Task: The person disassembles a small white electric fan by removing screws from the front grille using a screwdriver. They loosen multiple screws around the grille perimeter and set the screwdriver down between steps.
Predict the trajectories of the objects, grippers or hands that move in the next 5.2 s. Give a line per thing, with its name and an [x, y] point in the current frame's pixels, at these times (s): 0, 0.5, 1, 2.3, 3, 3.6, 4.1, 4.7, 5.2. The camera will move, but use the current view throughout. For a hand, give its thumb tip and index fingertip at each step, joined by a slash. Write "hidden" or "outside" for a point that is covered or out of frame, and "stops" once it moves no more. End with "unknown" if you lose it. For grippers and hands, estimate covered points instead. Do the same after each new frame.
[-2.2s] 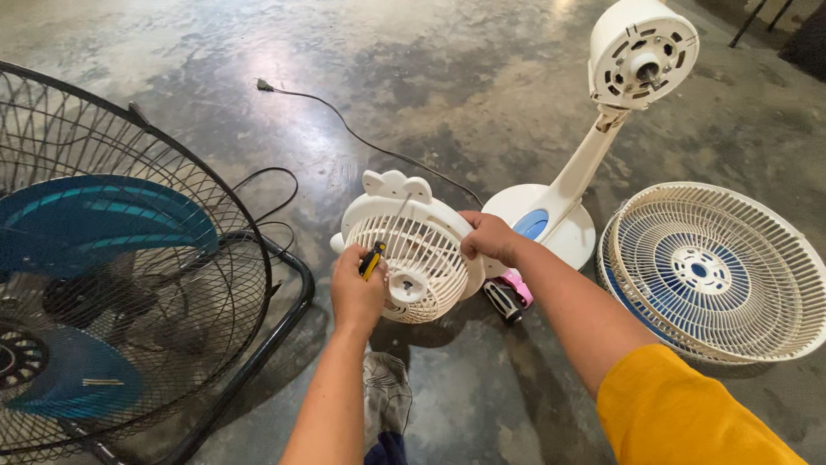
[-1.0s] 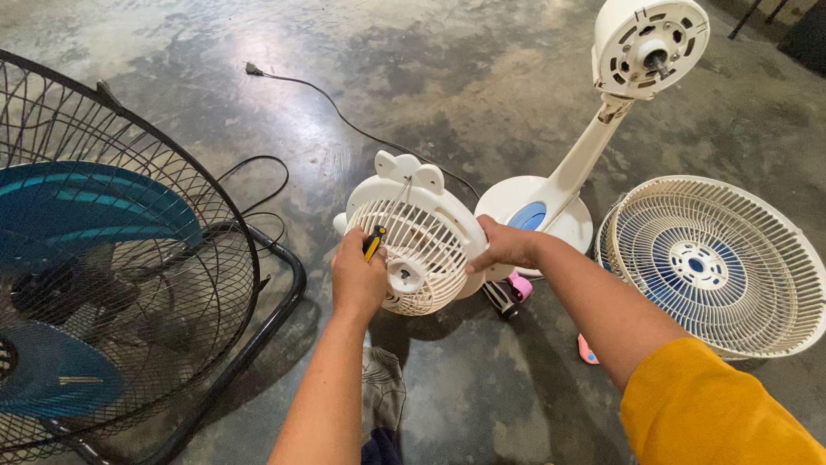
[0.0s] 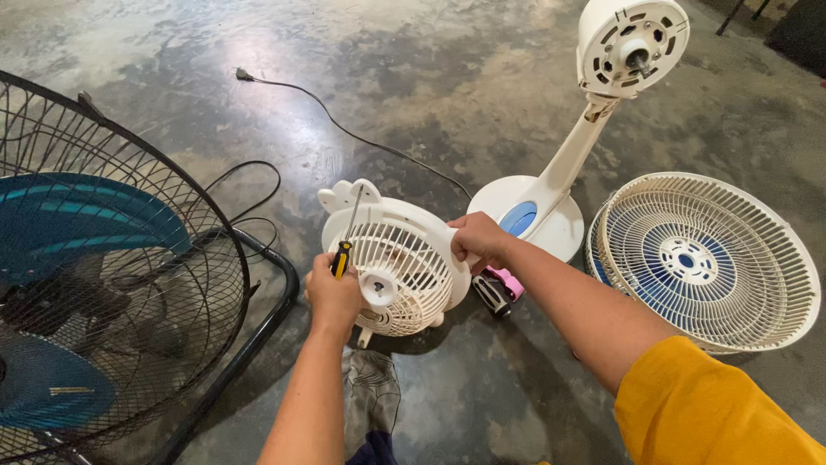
yellow and black screwdriver: [345, 247] [349, 253] [368, 246] [386, 237] [387, 238] [394, 237] [391, 237] [388, 234] [384, 237]
left hand: [353, 270]/[335, 256] [357, 276]/[339, 263] [368, 266]/[355, 254] [379, 245]/[380, 239] [372, 236]/[378, 248] [384, 255]/[381, 251] [386, 240]/[371, 238] [385, 232]/[375, 237] [379, 247]/[370, 232]
right hand: [463, 254]/[439, 233] [461, 250]/[436, 233] [462, 239]/[437, 214] [423, 234]/[433, 199] [416, 234]/[418, 216] stops

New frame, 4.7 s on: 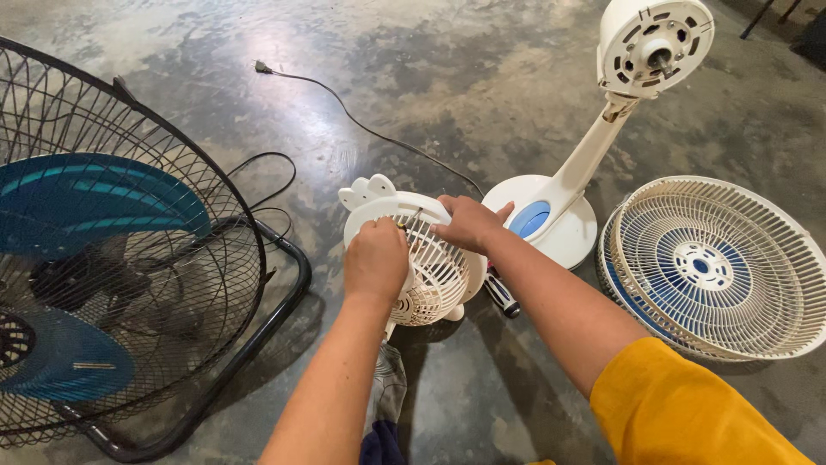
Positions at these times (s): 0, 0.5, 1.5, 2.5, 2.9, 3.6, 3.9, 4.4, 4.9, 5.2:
left hand: [401, 227]/[390, 231] [394, 242]/[386, 226] [410, 246]/[392, 224] [399, 237]/[373, 219] [401, 237]/[398, 230] [392, 242]/[374, 216] [393, 238]/[389, 228] [400, 237]/[379, 226] [403, 240]/[399, 234] [391, 231]/[382, 239]

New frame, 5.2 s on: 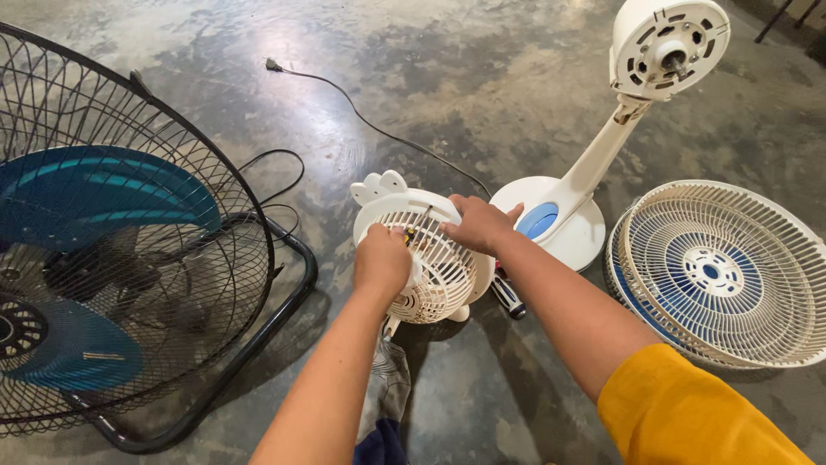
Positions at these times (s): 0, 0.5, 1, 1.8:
left hand: [399, 230]/[389, 237] [408, 242]/[393, 236] [401, 252]/[388, 228] [393, 241]/[385, 253]

